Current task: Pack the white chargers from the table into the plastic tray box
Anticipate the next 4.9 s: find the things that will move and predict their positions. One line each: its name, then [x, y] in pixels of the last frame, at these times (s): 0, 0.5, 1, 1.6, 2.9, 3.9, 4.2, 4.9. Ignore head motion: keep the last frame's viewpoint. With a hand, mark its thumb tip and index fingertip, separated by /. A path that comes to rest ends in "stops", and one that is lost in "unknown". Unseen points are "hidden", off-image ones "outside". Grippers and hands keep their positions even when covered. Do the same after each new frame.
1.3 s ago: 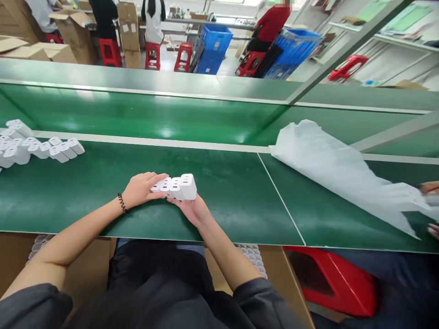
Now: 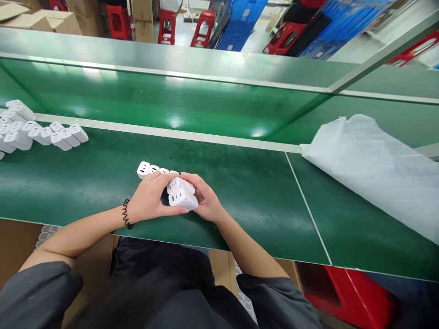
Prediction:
row of white chargers: [173, 184] [172, 184] [174, 177] [173, 181] [159, 180] [171, 173] [173, 173] [175, 173]
left hand: [187, 210]/[179, 177] [187, 215]/[180, 178] [168, 187]/[163, 159] [166, 188]/[170, 160] [154, 177]/[156, 143] [165, 209]/[175, 197] [162, 212]/[177, 182] [172, 193]/[177, 174]
right hand: [182, 203]/[180, 174] [185, 211]/[180, 178] [192, 198]/[184, 174] [188, 202]/[180, 170] [161, 212]/[169, 175] [182, 168]/[176, 157] [190, 177]/[186, 156] [184, 175]/[187, 166]

